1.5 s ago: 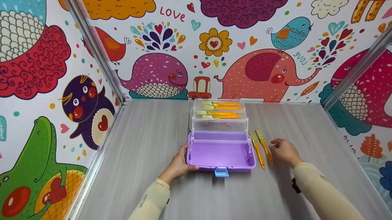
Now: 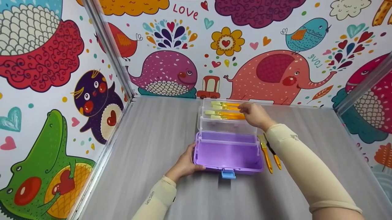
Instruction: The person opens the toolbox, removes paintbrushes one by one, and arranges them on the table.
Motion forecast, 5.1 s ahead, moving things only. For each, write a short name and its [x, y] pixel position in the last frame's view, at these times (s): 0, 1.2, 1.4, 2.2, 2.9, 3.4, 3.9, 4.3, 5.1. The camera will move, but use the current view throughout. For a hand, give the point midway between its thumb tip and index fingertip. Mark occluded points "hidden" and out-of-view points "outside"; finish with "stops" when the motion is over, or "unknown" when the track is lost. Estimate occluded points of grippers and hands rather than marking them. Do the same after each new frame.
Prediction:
orange-handled paintbrush: [225, 117] [227, 118] [226, 118] [227, 116] [229, 111] [231, 108] [235, 105] [240, 107] [267, 117]
right hand: [242, 114] [239, 119] [239, 120] [239, 120] [240, 116] [242, 114] [246, 115] [251, 117] [274, 128]

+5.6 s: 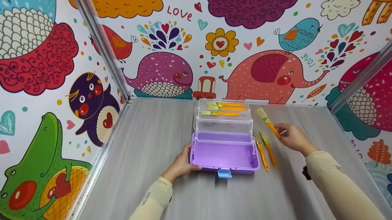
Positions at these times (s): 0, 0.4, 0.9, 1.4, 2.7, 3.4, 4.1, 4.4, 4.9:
orange-handled paintbrush: [269, 124] [275, 132] [277, 139] [279, 145] [278, 148] [278, 148] [275, 151] stops
right hand: [276, 135] [279, 141] [282, 148] [285, 154] [282, 158] [283, 159] [284, 154] [282, 147] [270, 127]

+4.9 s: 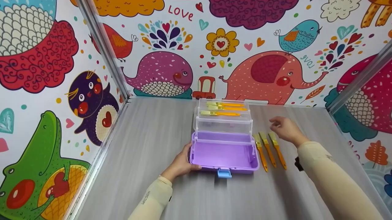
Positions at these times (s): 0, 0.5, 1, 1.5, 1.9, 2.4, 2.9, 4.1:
right hand: [269, 128] [244, 112] [229, 113] [229, 116] stops

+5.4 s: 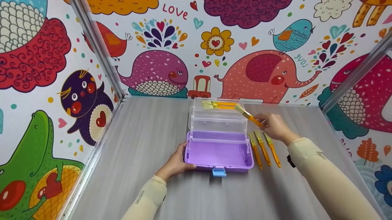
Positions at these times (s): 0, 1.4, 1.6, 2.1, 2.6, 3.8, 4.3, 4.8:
orange-handled paintbrush: [250, 117] [284, 145] [284, 147] stops
right hand: [257, 126] [285, 153] [286, 155] [283, 155] [284, 156] [286, 157] [283, 141] [263, 121]

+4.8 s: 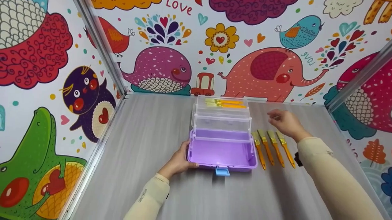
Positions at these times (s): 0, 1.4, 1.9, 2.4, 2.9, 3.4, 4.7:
wide orange-handled paintbrush: [226, 106] [226, 106] [222, 105] [222, 104] [223, 104] [222, 104] [235, 100]
right hand: [267, 121] [228, 105] [229, 108] [228, 108] [229, 109] [229, 109] [240, 108]

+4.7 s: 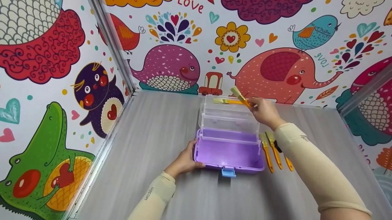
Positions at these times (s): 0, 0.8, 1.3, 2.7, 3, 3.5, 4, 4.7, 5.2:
wide orange-handled paintbrush: [244, 100] [263, 120] [277, 136] [302, 148] [305, 150] stops
right hand: [249, 109] [267, 128] [278, 142] [302, 156] [306, 157] [306, 159] stops

